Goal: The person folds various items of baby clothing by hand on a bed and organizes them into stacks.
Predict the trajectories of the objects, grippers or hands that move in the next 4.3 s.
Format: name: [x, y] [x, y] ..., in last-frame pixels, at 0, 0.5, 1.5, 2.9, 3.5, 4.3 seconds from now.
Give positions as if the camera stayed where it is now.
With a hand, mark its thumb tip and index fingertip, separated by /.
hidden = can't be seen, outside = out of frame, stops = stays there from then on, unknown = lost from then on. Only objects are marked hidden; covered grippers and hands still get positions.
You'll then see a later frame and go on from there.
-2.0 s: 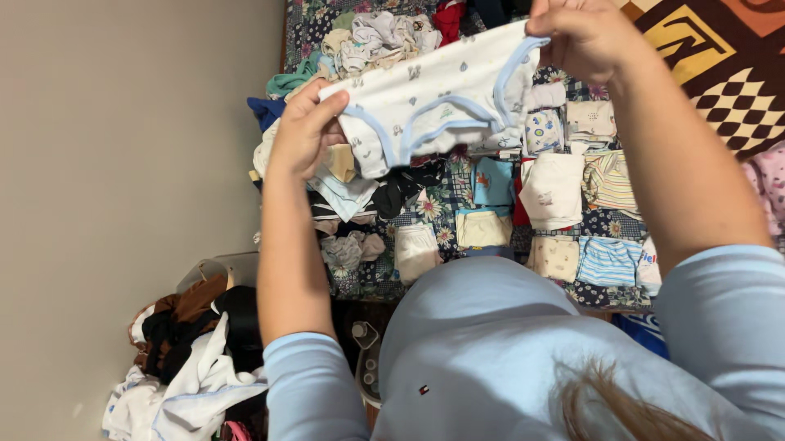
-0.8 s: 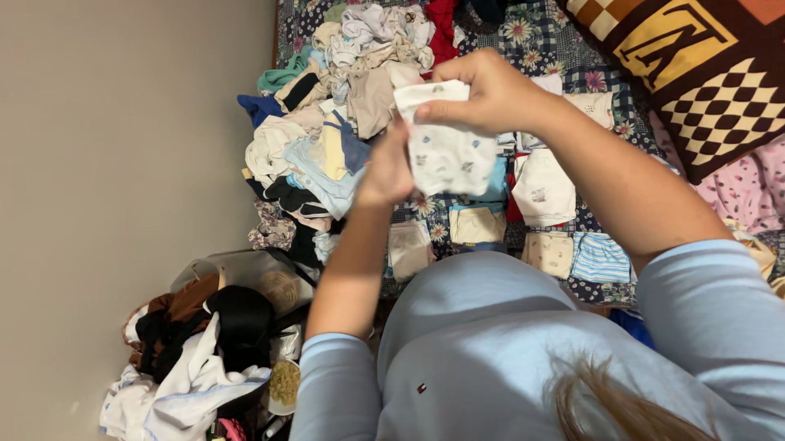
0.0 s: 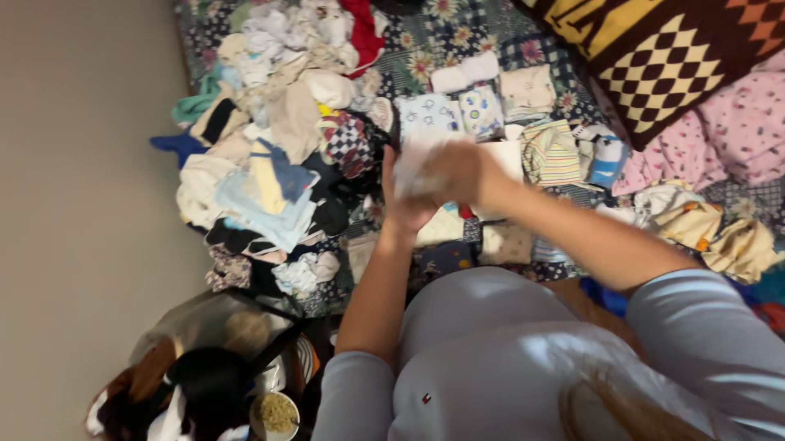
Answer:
white printed baby garment with light blue trim: [421, 169] [431, 182] [463, 135] [465, 133] [491, 116] [491, 116]
beige baby shorts: [293, 120] [293, 120] [293, 120] [293, 120] [293, 120] [263, 111]
small black garment: [331, 214] [331, 214] [331, 214] [331, 214] [355, 195] [344, 213]
left hand: [392, 151]/[438, 146] [423, 170]/[441, 163] [406, 144]/[411, 139] [382, 189]/[382, 180] [332, 205]/[331, 196] [279, 133]/[284, 135]
right hand: [432, 189]/[429, 177] [432, 165]/[437, 150] [462, 111]/[465, 105] [441, 137]/[444, 120] [364, 201]/[347, 184] [331, 194]/[326, 172]

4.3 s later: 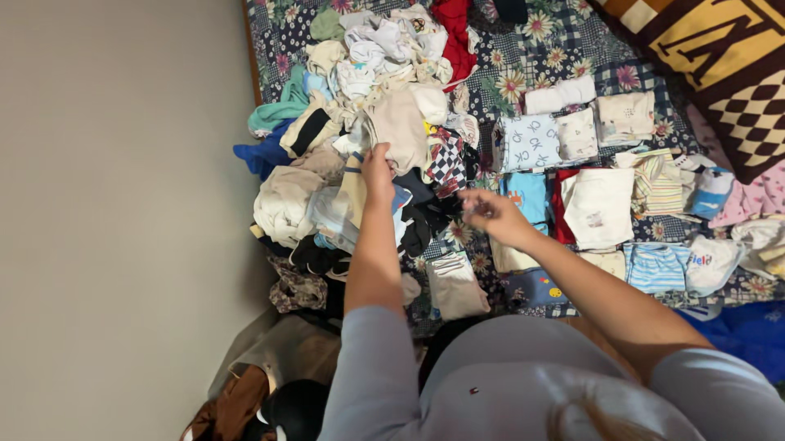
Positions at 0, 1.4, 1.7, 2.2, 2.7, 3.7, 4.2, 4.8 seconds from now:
beige baby shorts: [397, 127] [653, 214] [650, 204] [642, 197] [645, 195] [638, 198] stops
cream baby shirt with blue sleeves: [357, 190] [357, 190] [357, 190] [357, 190] [357, 190] [381, 189] [416, 192] [486, 184]
left hand: [388, 144]/[387, 145] [612, 231]/[607, 214] [610, 233]/[596, 206] [604, 229]/[603, 221] [571, 237]/[562, 224] [389, 210]/[381, 203] [394, 205]/[407, 199] [394, 228]/[409, 218]
right hand: [467, 220]/[460, 196] [653, 221]/[647, 202] [667, 210]/[685, 176] [617, 228]/[616, 199] [615, 220]/[617, 192] [460, 242]/[441, 216] [434, 251]/[431, 191] [576, 164]/[558, 163]

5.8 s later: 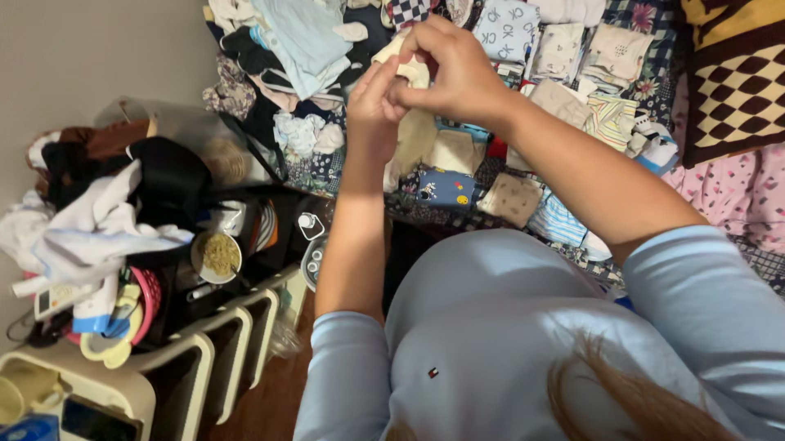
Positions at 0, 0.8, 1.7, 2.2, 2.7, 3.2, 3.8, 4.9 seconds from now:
cream baby shirt with blue sleeves: [411, 104] [400, 82] [391, 68] [397, 109] [396, 110] [394, 112] [393, 104] [406, 58]
left hand: [388, 65]/[396, 64] [399, 85]/[411, 82] [339, 48]/[363, 40] [340, 75]/[356, 76] [354, 116]/[354, 110] [349, 109]/[365, 95] [338, 54]/[374, 45] [350, 53]/[371, 47]
right hand: [397, 99]/[412, 62] [413, 95]/[420, 81] [416, 42]/[415, 45] [415, 76]/[429, 65] [418, 65]/[404, 64] [424, 83]/[408, 88] [409, 99]/[412, 97] [450, 15]/outside

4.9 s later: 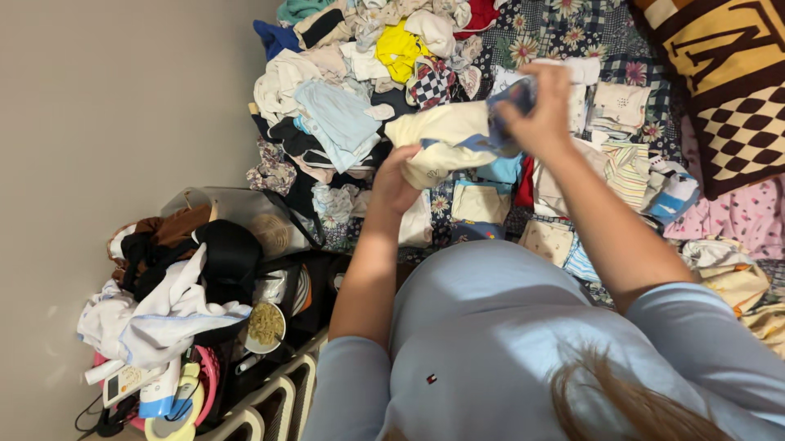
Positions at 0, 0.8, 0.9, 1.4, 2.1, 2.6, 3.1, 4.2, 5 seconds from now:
cream baby shirt with blue sleeves: [456, 138] [467, 173] [466, 171] [446, 172] [444, 152] [481, 134] [452, 111] [436, 162] [446, 164]
left hand: [414, 144]/[430, 136] [447, 167]/[446, 163] [438, 160]/[448, 157] [419, 149]/[455, 142] [381, 155]/[386, 146] [466, 173]/[455, 140] [409, 144]/[419, 125] [403, 152]/[415, 150] [389, 144]/[389, 141]
right hand: [500, 104]/[522, 72] [477, 117]/[475, 123] [476, 122]/[476, 127] [468, 126]/[466, 122] [499, 115]/[498, 112] [468, 81]/[462, 95] [497, 80]/[494, 80] [470, 133]/[456, 116] [496, 149]/[480, 123]

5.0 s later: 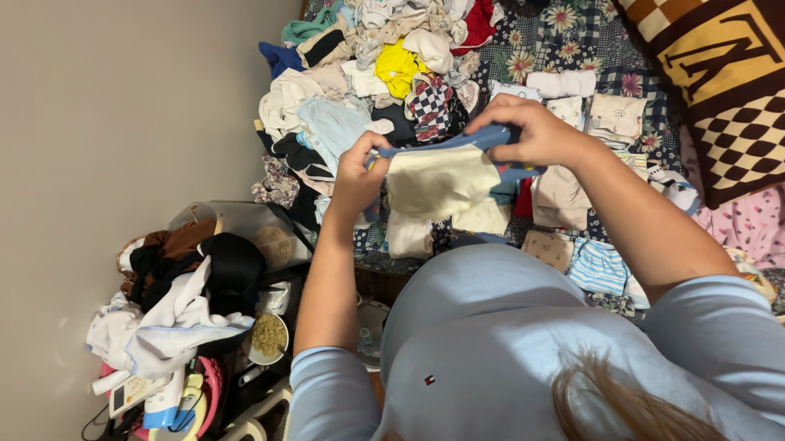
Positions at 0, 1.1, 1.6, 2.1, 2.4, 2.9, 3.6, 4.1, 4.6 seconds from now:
cream baby shirt with blue sleeves: [442, 176] [453, 146] [450, 94] [442, 155] [429, 131] [447, 151] [444, 173] [446, 183] [442, 148]
left hand: [387, 158]/[386, 155] [394, 149]/[384, 152] [355, 121]/[355, 115] [369, 135]/[378, 133] [376, 169]/[389, 164] [388, 147]/[391, 152] [430, 139]/[442, 145] [432, 167]/[446, 131] [398, 136]/[419, 127]
right hand: [490, 160]/[473, 136] [526, 87]/[519, 92] [550, 59]/[539, 50] [522, 79]/[508, 73] [519, 150]/[514, 155] [506, 102]/[502, 113] [444, 138]/[450, 147] [457, 146]/[431, 132] [448, 145]/[455, 138]

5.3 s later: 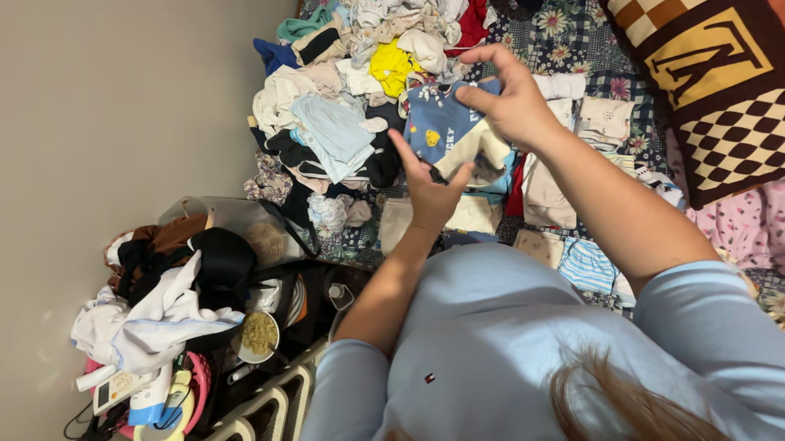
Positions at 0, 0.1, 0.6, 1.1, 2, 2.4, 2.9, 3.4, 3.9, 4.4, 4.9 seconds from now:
cream baby shirt with blue sleeves: [454, 132] [452, 133] [485, 149] [481, 193] [481, 212] [468, 237] [481, 239] [468, 234] [449, 225] [438, 235] [452, 235]
left hand: [472, 165]/[397, 123] [466, 160]/[384, 130] [467, 177]/[469, 166] [460, 185]/[471, 184] [472, 209]/[465, 195] [447, 229]/[460, 214] [446, 229]/[477, 217] [457, 240]/[463, 231] [445, 241]/[445, 229] [419, 242]/[422, 230] [425, 259]/[436, 245]
right hand: [457, 96]/[463, 63] [458, 96]/[463, 63] [460, 96]/[467, 55] [480, 177]/[474, 140] [488, 208]/[470, 192] [502, 286]/[485, 281] [492, 235]/[477, 215] [478, 225]/[481, 219] [461, 238]/[469, 223] [464, 239]/[478, 213] [453, 254]/[478, 214]

